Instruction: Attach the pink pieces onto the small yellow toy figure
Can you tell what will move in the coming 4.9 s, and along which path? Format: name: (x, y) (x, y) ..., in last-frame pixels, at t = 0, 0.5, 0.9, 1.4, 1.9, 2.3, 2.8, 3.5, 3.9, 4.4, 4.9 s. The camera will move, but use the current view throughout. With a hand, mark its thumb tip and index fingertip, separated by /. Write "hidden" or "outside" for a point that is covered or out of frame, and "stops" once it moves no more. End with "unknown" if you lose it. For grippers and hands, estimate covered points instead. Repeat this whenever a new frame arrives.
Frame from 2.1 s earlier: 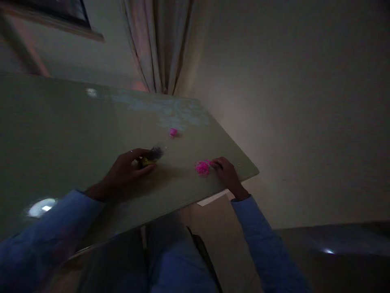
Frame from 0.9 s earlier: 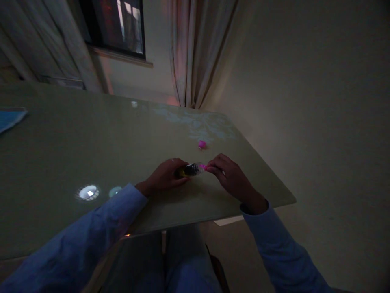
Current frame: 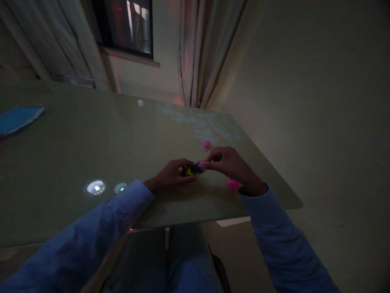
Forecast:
clear tube of colored clips: (192, 169) (193, 169) (194, 167) (194, 168) (194, 167) (192, 168) (193, 168) (193, 168) (194, 167) (200, 169) (196, 189)
right hand: (200, 165)/(206, 167) (200, 159)/(201, 164) (203, 153)/(205, 159) (204, 151)/(204, 157) (206, 154)/(203, 156) (199, 172)/(196, 167) (206, 164)/(202, 160) (203, 170)/(200, 160) (195, 181)/(207, 162) (199, 170)/(204, 162) (193, 189)/(196, 177)

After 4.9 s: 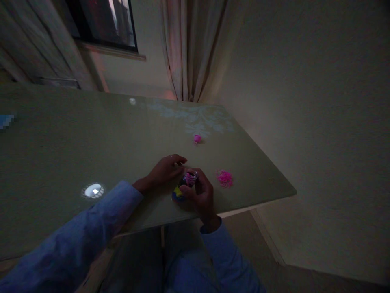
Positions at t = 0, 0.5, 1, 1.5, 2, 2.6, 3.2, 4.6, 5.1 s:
clear tube of colored clips: (184, 186) (188, 189) (192, 189) (192, 191) (192, 191) (193, 190) stops
pinch of pink clips: hidden hidden hidden hidden hidden hidden hidden (216, 165) (208, 160)
left hand: (183, 169)/(186, 163) (210, 168)/(219, 168) (221, 181)/(218, 171) (221, 179)/(219, 177) (220, 178)/(220, 171) (221, 174)/(219, 172) (217, 176)/(215, 175) (215, 165)/(212, 166) (210, 161)/(205, 163)
right hand: (181, 187)/(184, 174) (182, 190)/(185, 177) (187, 190)/(189, 178) (187, 191)/(190, 177) (188, 189)/(189, 176) (188, 189)/(190, 175) (189, 188)/(191, 176) (189, 185)/(191, 176) (190, 181)/(192, 171)

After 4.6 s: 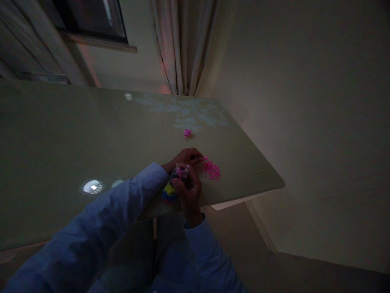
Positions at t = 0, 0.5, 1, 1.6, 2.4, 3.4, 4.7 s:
clear tube of colored clips: (175, 183) (177, 181) (180, 176) (171, 161) stops
pinch of pink clips: (205, 160) (197, 154) (175, 146) (160, 149) (161, 155) hidden hidden
left hand: (204, 159)/(202, 160) (198, 155)/(194, 158) (174, 146)/(174, 151) (158, 148)/(158, 154) (161, 160)/(163, 160) (162, 155)/(159, 154) (163, 169)/(170, 164)
right hand: (172, 179)/(176, 170) (174, 176)/(177, 166) (177, 171)/(181, 164) (164, 163)/(169, 153) (159, 166)/(164, 156) stops

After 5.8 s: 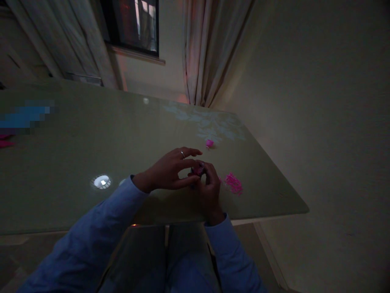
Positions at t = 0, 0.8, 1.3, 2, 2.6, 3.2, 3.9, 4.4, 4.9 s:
clear tube of colored clips: (198, 172) (199, 173) (197, 169) (192, 164) stops
left hand: (196, 178)/(199, 170) (192, 195)/(189, 143) (197, 180)/(198, 169) (195, 173)/(193, 163) (194, 174)/(194, 164) (195, 174)/(194, 164) (193, 175)/(193, 164) stops
right hand: (192, 174)/(196, 165) (195, 172)/(199, 164) (199, 172)/(204, 160) (224, 184)/(225, 179) (222, 179)/(219, 180) (233, 178)/(232, 179) (239, 185)/(237, 184) (241, 194)/(238, 188) (235, 190)/(232, 184)

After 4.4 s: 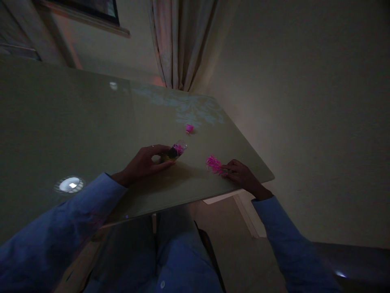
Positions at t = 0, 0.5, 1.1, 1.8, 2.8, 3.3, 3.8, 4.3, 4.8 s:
clear tube of colored clips: (174, 152) (173, 152) (174, 153) (175, 153) (176, 158) (177, 158) (177, 158) (177, 158) (176, 161)
pinch of pink clips: hidden hidden hidden (212, 161) (208, 154) (187, 153) (185, 152) hidden hidden
left hand: (174, 162)/(173, 152) (173, 163)/(173, 152) (173, 163)/(172, 152) (174, 163)/(173, 152) (174, 166)/(174, 154) (175, 168)/(176, 155) (175, 167)/(177, 155) (176, 168)/(177, 156) (176, 170)/(177, 159)
right hand: (222, 174)/(219, 168) (216, 171)/(213, 165) (213, 170)/(214, 168) (214, 164)/(213, 165) (206, 152)/(207, 159) (187, 150)/(189, 155) (184, 150)/(186, 152) (193, 156)/(188, 151) (182, 166)/(179, 160)

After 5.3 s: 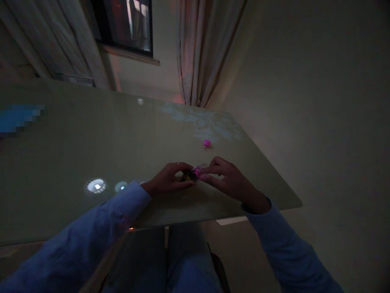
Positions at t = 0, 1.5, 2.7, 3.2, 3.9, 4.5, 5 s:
clear tube of colored clips: (193, 175) (196, 179) (195, 188) (197, 186) (197, 184) (199, 181) (204, 172)
pinch of pink clips: hidden hidden hidden (223, 174) (220, 168) (212, 154) (201, 154)
left hand: (193, 183)/(194, 173) (189, 164)/(188, 160) (222, 176)/(226, 177) (222, 172)/(223, 176) (218, 164)/(218, 167) (213, 151)/(209, 155) (201, 151)/(197, 155)
right hand: (200, 178)/(196, 173) (196, 177)/(198, 168) (188, 196)/(190, 181) (190, 193)/(193, 178) (192, 188)/(194, 177) (196, 179)/(200, 170) (197, 170)/(204, 164)

